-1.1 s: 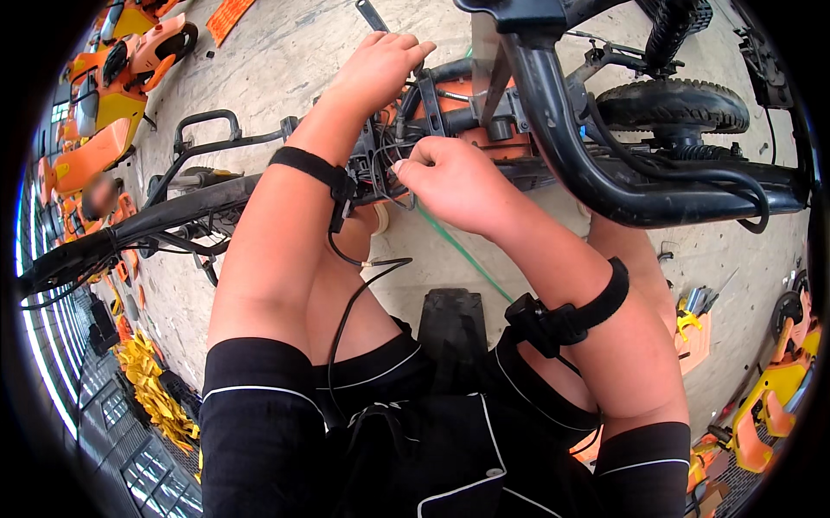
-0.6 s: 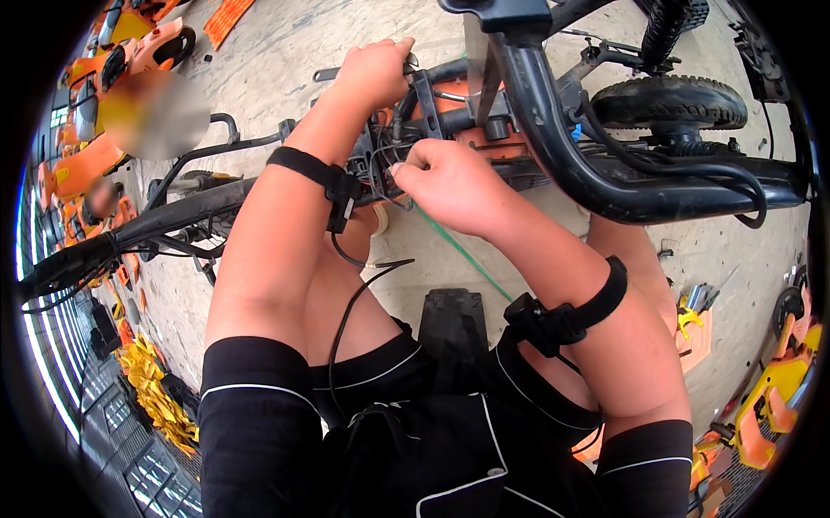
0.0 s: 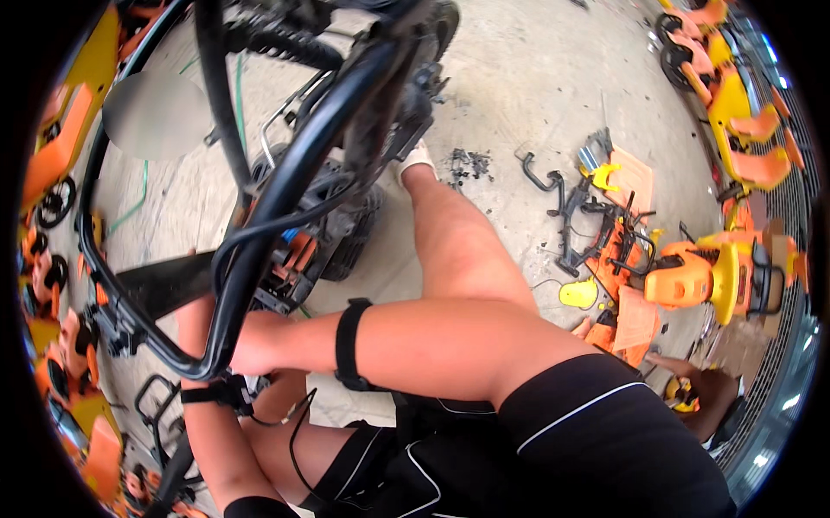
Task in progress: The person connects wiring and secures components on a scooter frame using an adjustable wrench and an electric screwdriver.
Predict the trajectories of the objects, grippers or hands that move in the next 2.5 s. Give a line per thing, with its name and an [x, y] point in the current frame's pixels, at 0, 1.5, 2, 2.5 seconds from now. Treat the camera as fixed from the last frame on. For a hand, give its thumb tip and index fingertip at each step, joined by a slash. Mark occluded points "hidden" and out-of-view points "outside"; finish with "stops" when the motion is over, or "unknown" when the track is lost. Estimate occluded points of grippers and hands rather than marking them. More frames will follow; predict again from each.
left hand: [203, 272]/[191, 248] [180, 303]/[191, 300] [210, 280]/[201, 271] [214, 282]/[201, 254]
right hand: [237, 358]/[240, 355] [234, 372]/[235, 369] [262, 368]/[273, 360] [263, 360]/[276, 353]

